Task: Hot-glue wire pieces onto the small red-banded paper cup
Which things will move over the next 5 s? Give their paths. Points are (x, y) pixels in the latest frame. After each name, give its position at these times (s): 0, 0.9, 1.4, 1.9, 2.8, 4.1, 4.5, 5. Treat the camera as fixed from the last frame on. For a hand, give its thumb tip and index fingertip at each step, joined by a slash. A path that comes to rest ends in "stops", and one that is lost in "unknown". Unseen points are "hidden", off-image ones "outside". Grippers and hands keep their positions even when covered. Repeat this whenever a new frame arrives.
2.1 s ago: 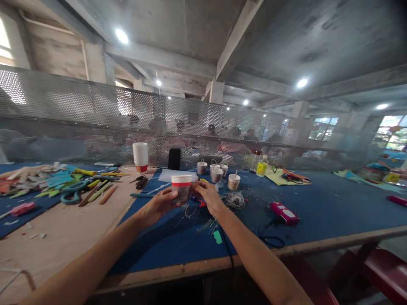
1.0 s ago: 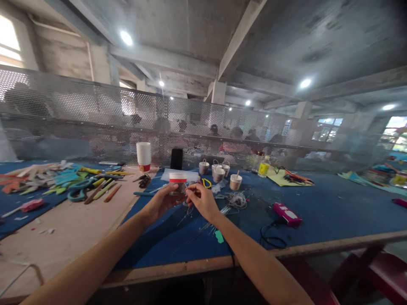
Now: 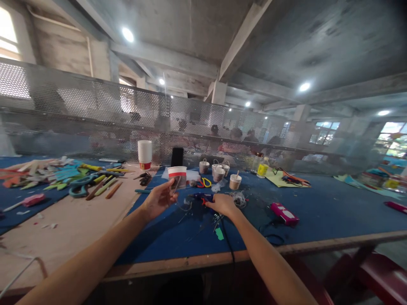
blue hot glue gun: (203, 198) (207, 180) (202, 184) stops
right hand: (206, 204)/(214, 206) (203, 186)/(200, 187) (199, 191)/(198, 192) (198, 192)/(198, 190) stops

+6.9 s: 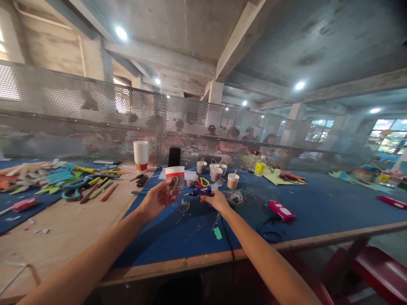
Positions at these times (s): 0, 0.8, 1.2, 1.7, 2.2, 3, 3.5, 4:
small red-banded paper cup: (176, 178) (175, 179) (177, 180) (180, 182) (181, 183) (183, 184) stops
left hand: (172, 183)/(177, 180) (176, 184)/(179, 178) (178, 185)/(182, 179) (179, 186)/(184, 181) (179, 188)/(185, 182) (180, 190)/(187, 183) (180, 191)/(188, 183) (180, 191)/(187, 188)
right hand: (201, 197)/(207, 199) (179, 193)/(181, 189) (188, 188)/(188, 191) (195, 180)/(194, 184) (196, 180)/(196, 185) (195, 181)/(197, 185) stops

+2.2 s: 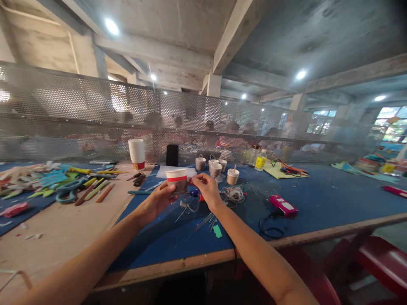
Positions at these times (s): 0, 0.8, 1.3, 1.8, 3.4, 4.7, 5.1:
small red-banded paper cup: (177, 181) (179, 183) (179, 183) (181, 184) (179, 182) (169, 174) (169, 175)
blue hot glue gun: (195, 194) (195, 194) (195, 194) (195, 194) (195, 194) (201, 187) (206, 167)
left hand: (176, 186)/(181, 180) (177, 189)/(183, 181) (176, 190)/(185, 181) (177, 189)/(184, 186) (180, 187)/(185, 182) (169, 179)/(173, 178) (170, 181)/(174, 179)
right hand: (193, 178)/(193, 182) (192, 179)/(194, 183) (191, 180)/(194, 184) (191, 181)/(194, 184) (190, 179)/(191, 184) (205, 191)/(211, 193) (206, 177)/(207, 179)

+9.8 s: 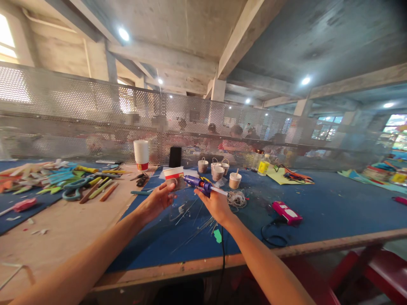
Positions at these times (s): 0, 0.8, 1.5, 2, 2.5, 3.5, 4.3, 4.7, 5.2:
small red-banded paper cup: (174, 178) (174, 177) (171, 177) (172, 178) (173, 179) (180, 184) stops
blue hot glue gun: (198, 184) (199, 183) (202, 183) (198, 194) (197, 195) stops
left hand: (176, 186)/(178, 181) (176, 185)/(177, 181) (174, 183)/(173, 180) (176, 184)/(176, 180) (178, 186)/(178, 178) (181, 189)/(184, 182) (180, 190)/(185, 183) (181, 191)/(186, 184) (182, 192)/(187, 186)
right hand: (196, 190)/(200, 185) (196, 190)/(200, 186) (201, 189)/(203, 194) (199, 197)/(206, 199) (179, 195)/(181, 191) (195, 180)/(195, 185) (195, 182)/(196, 186) stops

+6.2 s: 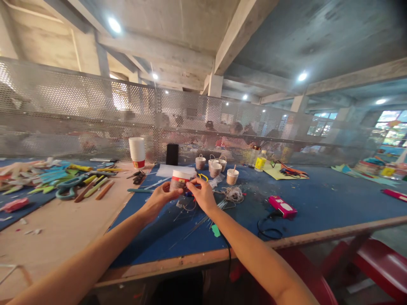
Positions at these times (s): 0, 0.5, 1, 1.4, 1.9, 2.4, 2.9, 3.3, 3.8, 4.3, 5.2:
small red-banded paper cup: (179, 182) (180, 182) (173, 177) (169, 174) (172, 175) stops
blue hot glue gun: (191, 194) (191, 194) (193, 194) (194, 194) (195, 194) (204, 169) (196, 178) (193, 183) stops
left hand: (183, 189)/(184, 183) (181, 189)/(185, 184) (175, 183)/(177, 179) (171, 179)/(176, 177) (173, 181)/(178, 178) (173, 182)/(176, 177) (175, 184)/(174, 179) stops
right hand: (188, 183)/(188, 187) (189, 182)/(189, 187) (182, 189)/(183, 190) (184, 191)/(187, 193) (199, 198)/(207, 202) (205, 177)/(205, 177) (193, 186)/(193, 185) (190, 190)/(192, 186) (190, 192)/(193, 189) stops

